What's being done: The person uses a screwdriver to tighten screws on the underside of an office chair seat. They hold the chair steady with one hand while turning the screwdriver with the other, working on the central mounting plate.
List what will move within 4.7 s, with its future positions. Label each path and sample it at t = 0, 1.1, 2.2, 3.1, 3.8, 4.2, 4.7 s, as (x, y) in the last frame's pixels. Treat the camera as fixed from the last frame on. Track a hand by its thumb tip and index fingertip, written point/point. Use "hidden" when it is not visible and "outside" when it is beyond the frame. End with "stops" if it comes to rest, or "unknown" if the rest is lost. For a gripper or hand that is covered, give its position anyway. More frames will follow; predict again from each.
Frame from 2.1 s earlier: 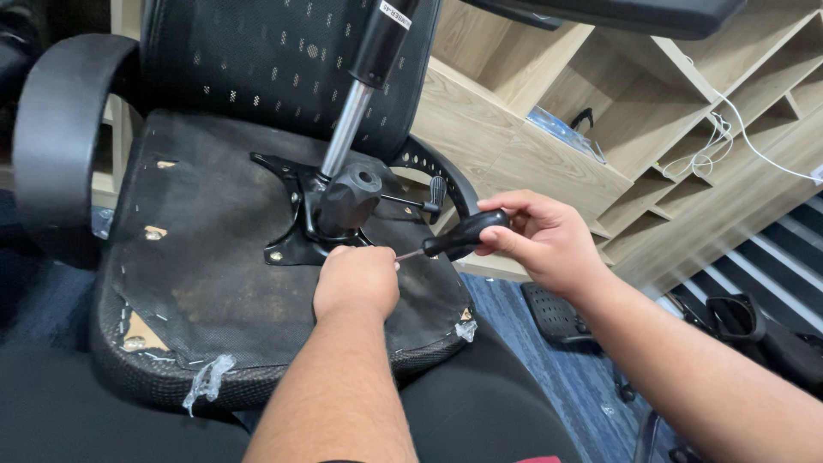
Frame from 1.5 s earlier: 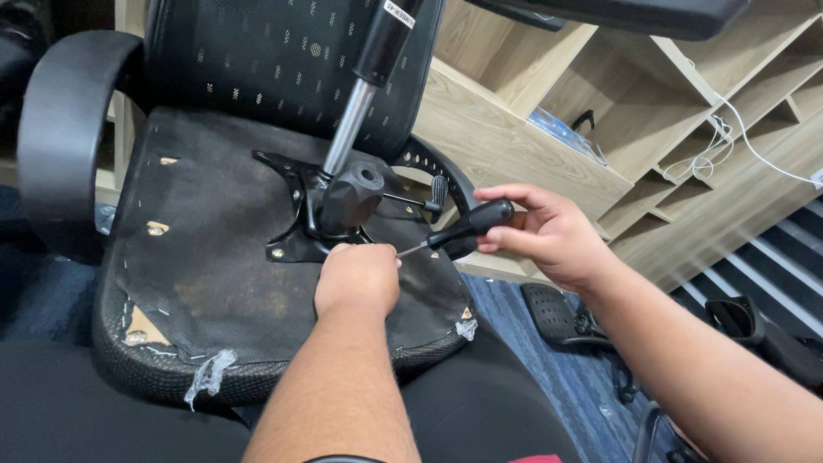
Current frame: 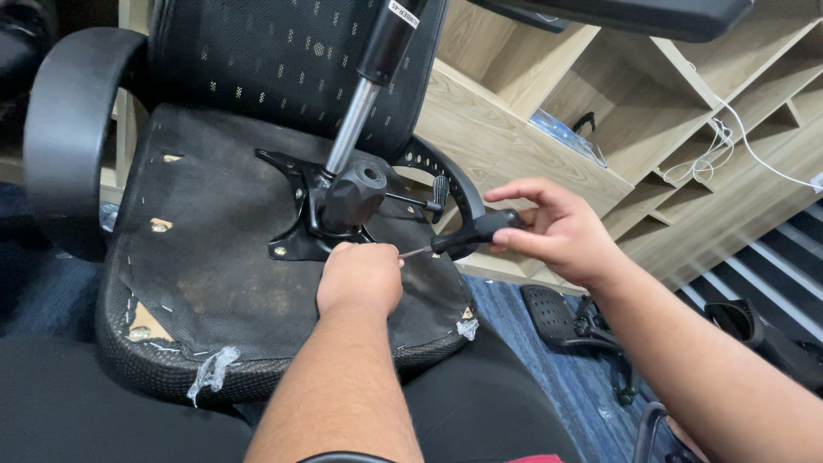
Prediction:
black-handled screwdriver: (463, 237) (466, 239) (480, 217) (489, 200) (484, 201) (473, 209) (470, 210)
left hand: (398, 264)/(388, 269) (399, 264)/(388, 271) (402, 264)/(389, 270) (391, 265)/(393, 265) (395, 244)/(383, 247) (378, 238)/(380, 240) (376, 242)/(379, 245)
right hand: (505, 240)/(499, 201) (498, 256)/(490, 221) (509, 207)/(514, 181) (523, 191)/(529, 162) (518, 190)/(524, 160) (506, 207)/(511, 172) (501, 213)/(508, 178)

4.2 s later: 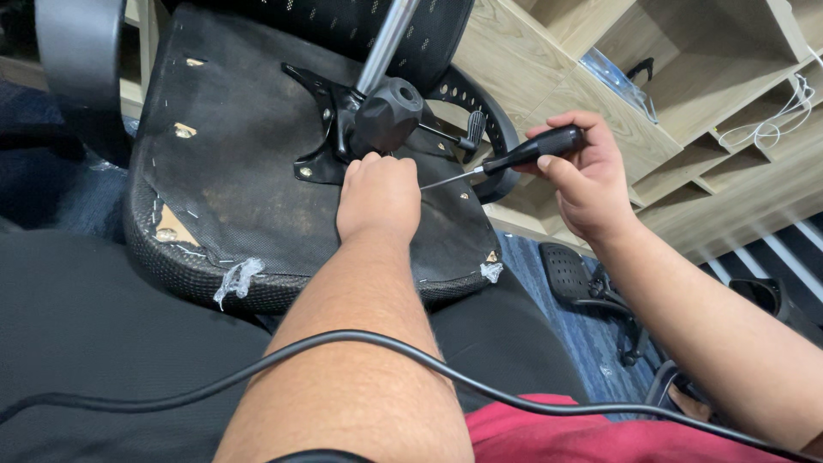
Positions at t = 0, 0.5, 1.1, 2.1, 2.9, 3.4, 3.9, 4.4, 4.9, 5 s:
black-handled screwdriver: (508, 161) (505, 162) (501, 161) (502, 160) (495, 151) (487, 144) (472, 125) (492, 147) (520, 134) (520, 135)
left hand: (403, 183)/(405, 186) (402, 187)/(404, 191) (400, 187)/(403, 192) (401, 191)/(402, 193) (406, 193)/(406, 198) (402, 195)/(402, 197) (401, 194)/(404, 194) (404, 194)/(403, 191) (420, 182)/(407, 183) (420, 183)/(407, 184)
right hand: (544, 162)/(555, 122) (538, 168)/(552, 129) (537, 166)/(547, 128) (542, 163)/(547, 121) (532, 148)/(535, 89) (522, 133)/(515, 107) (483, 101)/(494, 94) (514, 127)/(522, 126) (572, 135)/(569, 117) (570, 133)/(566, 116)

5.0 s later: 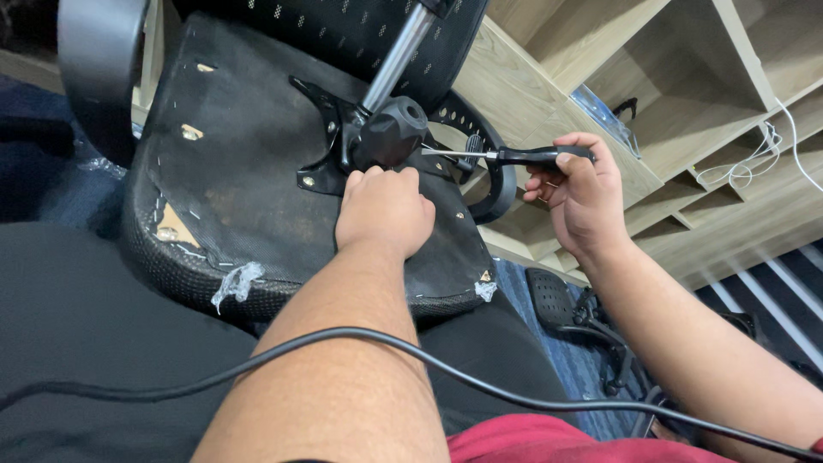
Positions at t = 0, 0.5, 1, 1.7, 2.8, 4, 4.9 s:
black-handled screwdriver: (517, 157) (522, 141) (513, 145) (511, 119) (524, 119) (523, 124) (521, 129)
left hand: (420, 197)/(406, 198) (442, 205)/(419, 201) (458, 190)/(459, 162) (404, 190)/(427, 111) (403, 187)/(434, 107) (392, 211)/(433, 110) (388, 206)/(432, 109)
right hand: (564, 158)/(561, 141) (566, 150)/(574, 134) (552, 159)/(574, 137) (555, 132)/(575, 91) (582, 135)/(598, 98) (579, 148)/(590, 104) (585, 113)/(574, 104)

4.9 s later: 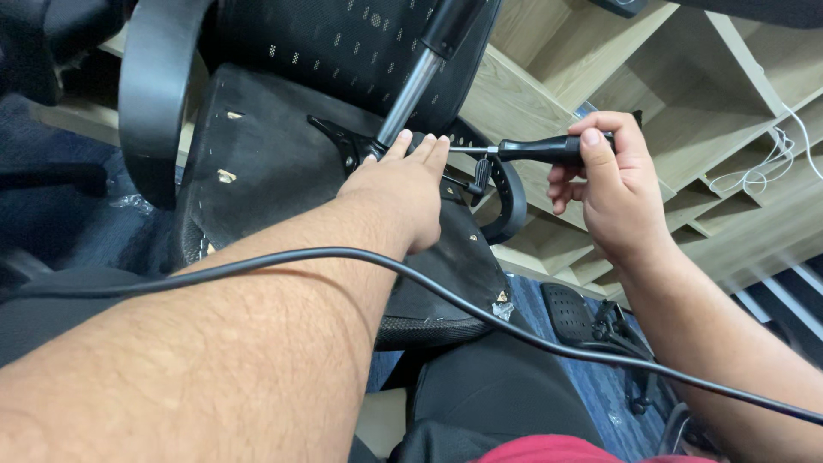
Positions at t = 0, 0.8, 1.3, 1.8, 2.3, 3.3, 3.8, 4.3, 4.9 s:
right hand: (588, 134)/(577, 126) (601, 137)/(582, 128) (596, 130)/(570, 129) (583, 135)/(566, 131) (584, 142)/(580, 119) (573, 159)/(581, 124) (584, 165)/(579, 132) (582, 160)/(589, 127) (597, 133)/(574, 127)

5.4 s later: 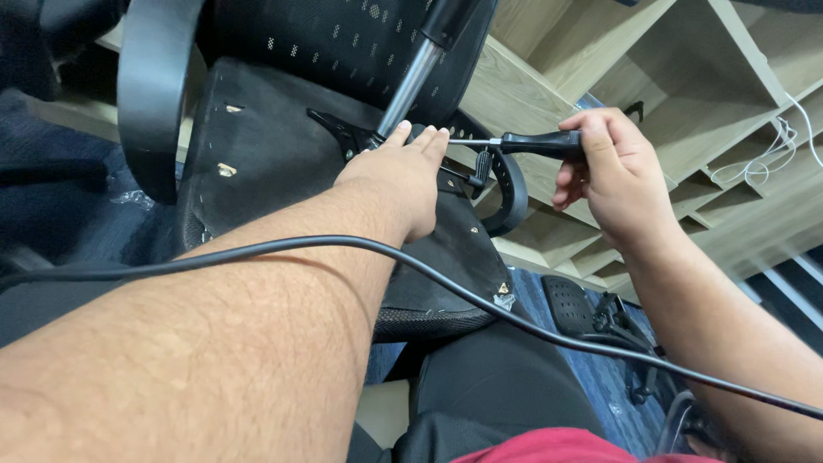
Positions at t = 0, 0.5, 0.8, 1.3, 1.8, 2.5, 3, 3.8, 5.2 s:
right hand: (590, 122)/(566, 126) (592, 115)/(567, 113) (597, 144)/(596, 105) (584, 165)/(582, 111) (594, 152)/(592, 110) (585, 123)/(557, 117) (580, 127)/(572, 109) (589, 147)/(582, 118) (581, 159)/(584, 120)

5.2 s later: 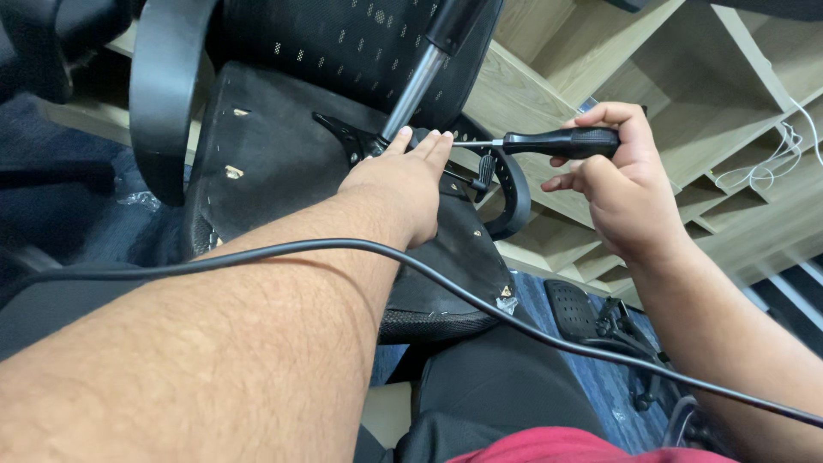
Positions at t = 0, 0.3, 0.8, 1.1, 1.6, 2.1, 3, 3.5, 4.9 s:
right hand: (583, 162)/(586, 123) (588, 130)/(568, 132) (587, 127)/(565, 128) (579, 166)/(579, 128) (582, 150)/(582, 117) (579, 144)/(583, 114) (583, 135)/(581, 118) (584, 142)/(575, 123) (584, 136)/(571, 117)

